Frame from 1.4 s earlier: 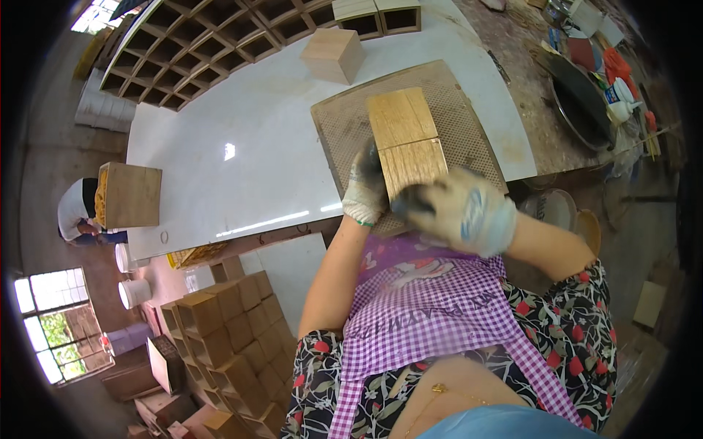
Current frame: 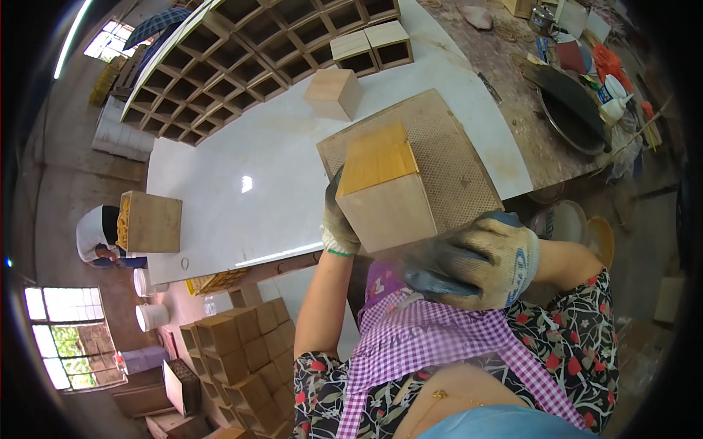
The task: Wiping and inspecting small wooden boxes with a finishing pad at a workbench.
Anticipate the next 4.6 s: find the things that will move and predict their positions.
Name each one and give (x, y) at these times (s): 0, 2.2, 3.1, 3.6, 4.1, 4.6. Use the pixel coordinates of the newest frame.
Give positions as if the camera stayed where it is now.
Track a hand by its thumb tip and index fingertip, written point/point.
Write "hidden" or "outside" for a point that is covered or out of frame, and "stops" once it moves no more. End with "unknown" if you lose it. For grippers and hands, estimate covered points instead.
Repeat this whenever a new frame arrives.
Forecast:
small open wooden box: (368, 134) (376, 164) (383, 181) (385, 181) (364, 183) (341, 140)
small open wooden box: (387, 195) (402, 218) (414, 230) (414, 232) (415, 219) (391, 163)
dark brown finishing pad: (423, 269) (460, 120) (435, 182) (468, 180) (472, 169) (459, 155)
left hand: (339, 180)/(361, 164) (384, 213)/(372, 186) (395, 219)/(384, 200) (394, 221)/(383, 202) (374, 225)/(377, 199) (351, 162)/(368, 187)
right hand: (439, 294)/(424, 280) (470, 121)/(463, 92) (439, 183)/(447, 172) (469, 173)/(458, 152) (479, 154)/(470, 135) (469, 143)/(468, 121)

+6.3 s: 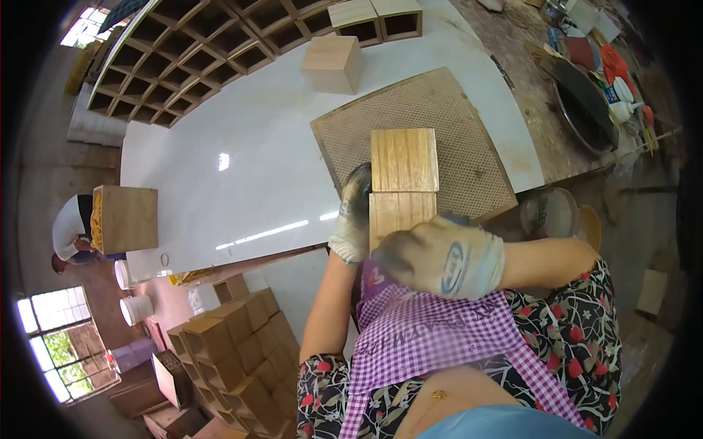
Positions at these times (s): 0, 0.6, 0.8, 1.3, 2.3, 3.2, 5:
small open wooden box: (404, 160) (396, 157) (409, 138) hidden hidden hidden (388, 153)
small open wooden box: (402, 217) (396, 224) (412, 216) (394, 192) (425, 167) (391, 117) (405, 215)
dark brown finishing pad: (390, 261) (399, 219) (386, 176) (449, 184) (418, 123) (475, 212) (399, 163)
left hand: (356, 177)/(379, 168) (346, 180)/(375, 170) (362, 170)/(378, 158) (347, 169)/(372, 154) (389, 158)/(408, 151) (363, 143)/(360, 135) (363, 186)/(371, 169)
right hand: (409, 250)/(388, 235) (423, 233)/(400, 213) (400, 196)/(384, 173) (483, 199)/(476, 160) (433, 135)/(422, 104) (484, 223)/(471, 195) (407, 174)/(401, 153)

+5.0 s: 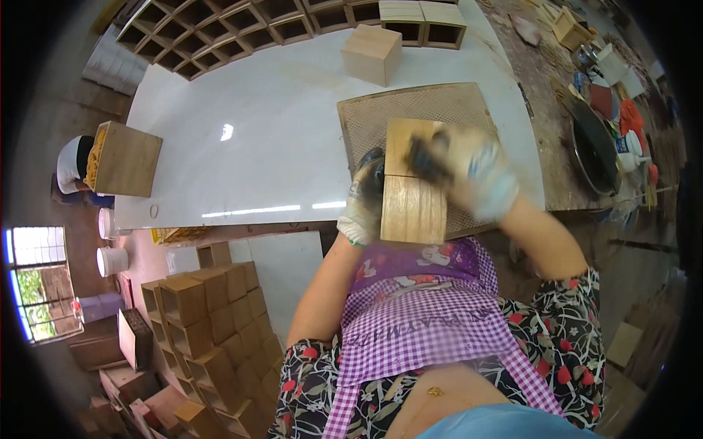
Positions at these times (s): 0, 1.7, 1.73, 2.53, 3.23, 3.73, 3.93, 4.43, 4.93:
small open wooden box: (411, 147) (384, 125) (382, 125) (392, 149) (431, 135) (420, 130) (418, 131) (414, 127) (414, 124)
small open wooden box: (414, 210) (410, 186) (409, 186) (440, 164) (410, 192) (410, 193) (418, 198) (422, 197) (422, 191)
dark brown finishing pad: (423, 157) (391, 90) (389, 91) (513, 172) (487, 200) (437, 151) (440, 191) (423, 160) (436, 156)
left hand: (380, 173)/(391, 158) (402, 161)/(385, 145) (400, 161)/(383, 149) (385, 140)/(401, 121) (414, 166)/(429, 142) (409, 168)/(425, 128) (410, 168)/(419, 119) (407, 182)/(409, 109) (402, 164)/(413, 134)
right hand: (429, 168)/(427, 148) (389, 93)/(395, 80) (390, 99)/(395, 86) (516, 172)/(519, 147) (487, 211)/(493, 185) (437, 150)/(441, 139) (446, 193)/(443, 172) (432, 165)/(432, 152) (438, 159)/(439, 145)

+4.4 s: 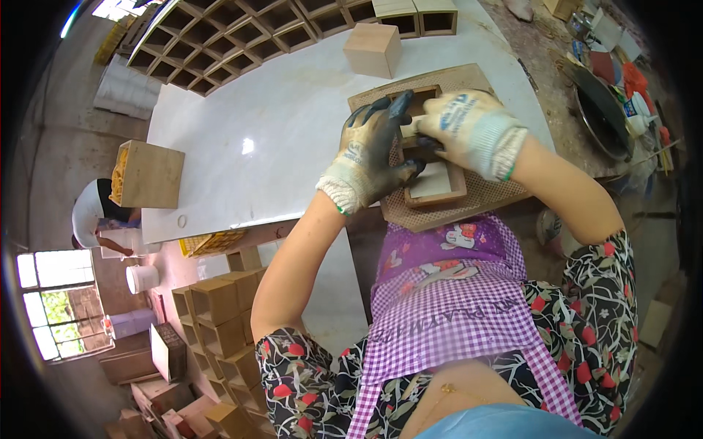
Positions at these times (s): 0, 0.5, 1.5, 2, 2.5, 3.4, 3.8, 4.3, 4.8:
small open wooden box: (415, 111) (415, 109) (419, 115) (423, 110) (428, 129) (195, 385) (205, 382) hidden hidden
small open wooden box: (433, 176) (433, 171) (444, 171) (446, 165) (447, 175) (185, 356) (194, 358) hidden hidden
dark brown finishing pad: (428, 140) (441, 135) (480, 223) (516, 176) (528, 148) (481, 160) (486, 160) (499, 148) (499, 164)
left hand: (417, 164)/(408, 94) (410, 147)/(416, 118) (422, 147)/(414, 137) (424, 141)/(416, 128) (430, 147)/(418, 129) (177, 363)/(181, 374) (182, 376)/(180, 379) (171, 363)/(167, 371) (302, 181)/(285, 165)
right hand: (438, 143)/(436, 131) (443, 138)/(442, 124) (483, 232)/(478, 206) (523, 185)/(515, 166) (535, 134)/(518, 125) (497, 149)/(479, 134) (494, 153)/(476, 129) (516, 138)/(498, 124) (516, 152)/(493, 137)

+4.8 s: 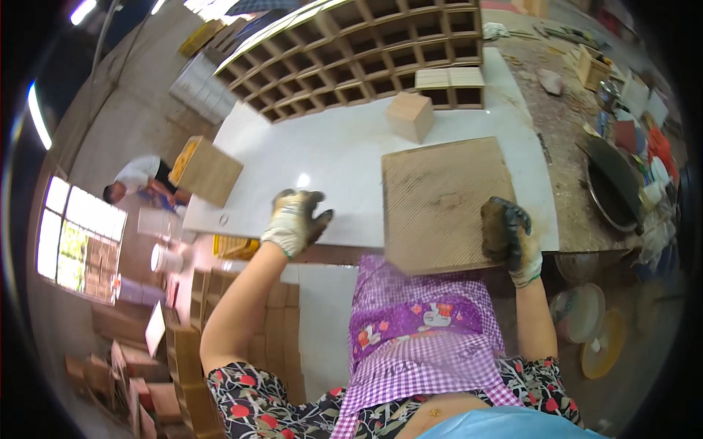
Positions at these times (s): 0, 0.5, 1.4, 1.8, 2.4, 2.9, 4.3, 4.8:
dark brown finishing pad: (495, 229) (489, 236) (483, 237) (486, 233) (612, 222) (613, 200) (630, 180) (494, 185)
small open wooden box: (433, 87) (433, 87) (432, 85) (433, 86) (456, 160) (462, 161) (468, 163) (433, 185)
small open wooden box: (467, 87) (467, 87) (467, 83) (465, 91) (465, 207) (463, 209) (478, 211) (479, 183)
left hand: (325, 213)/(315, 197) (435, 103)/(410, 77) (480, 101)/(442, 76) (445, 93)/(434, 75) (448, 198)/(428, 158) (443, 194)/(444, 180) (450, 190)/(458, 182) (457, 188)/(471, 172)
right hand: (511, 219)/(496, 204) (505, 225)/(494, 220) (493, 234)/(492, 223) (501, 228)/(494, 212) (626, 219)/(623, 204) (615, 197)/(618, 186) (632, 178)/(638, 165) (508, 202)/(510, 175)

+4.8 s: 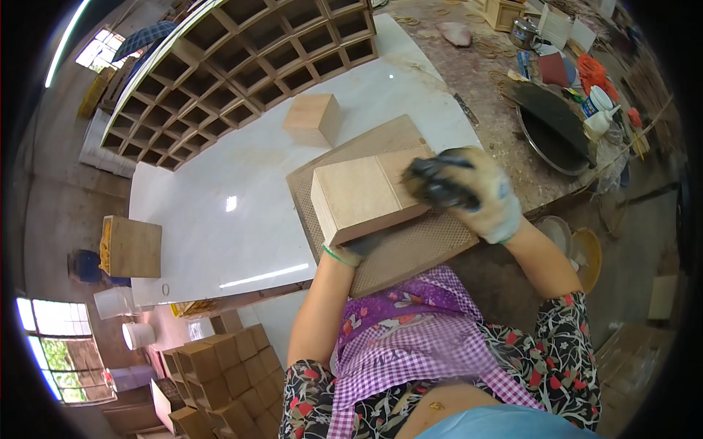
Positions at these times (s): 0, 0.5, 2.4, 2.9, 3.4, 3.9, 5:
dark brown finishing pad: (423, 181) (416, 186) (384, 130) (370, 156) (349, 171) (383, 181) (413, 264)
small open wooden box: (354, 200) (355, 197) (379, 173) (391, 187) (392, 193) (375, 191) (376, 185)
small open wooden box: (404, 181) (406, 182) (380, 234) (414, 236) (414, 235) (403, 241) (393, 235)
left hand: (382, 194)/(392, 168) (399, 208)/(399, 175) (356, 210)/(368, 196) (394, 226)/(394, 209) (397, 232)/(397, 210) (389, 234)/(386, 215) (385, 226)/(386, 206)
right hand: (443, 195)/(439, 166) (428, 200)/(418, 179) (391, 126)/(380, 95) (377, 168)/(368, 148) (364, 191)/(353, 172) (389, 193)/(386, 177) (435, 277)/(414, 255)

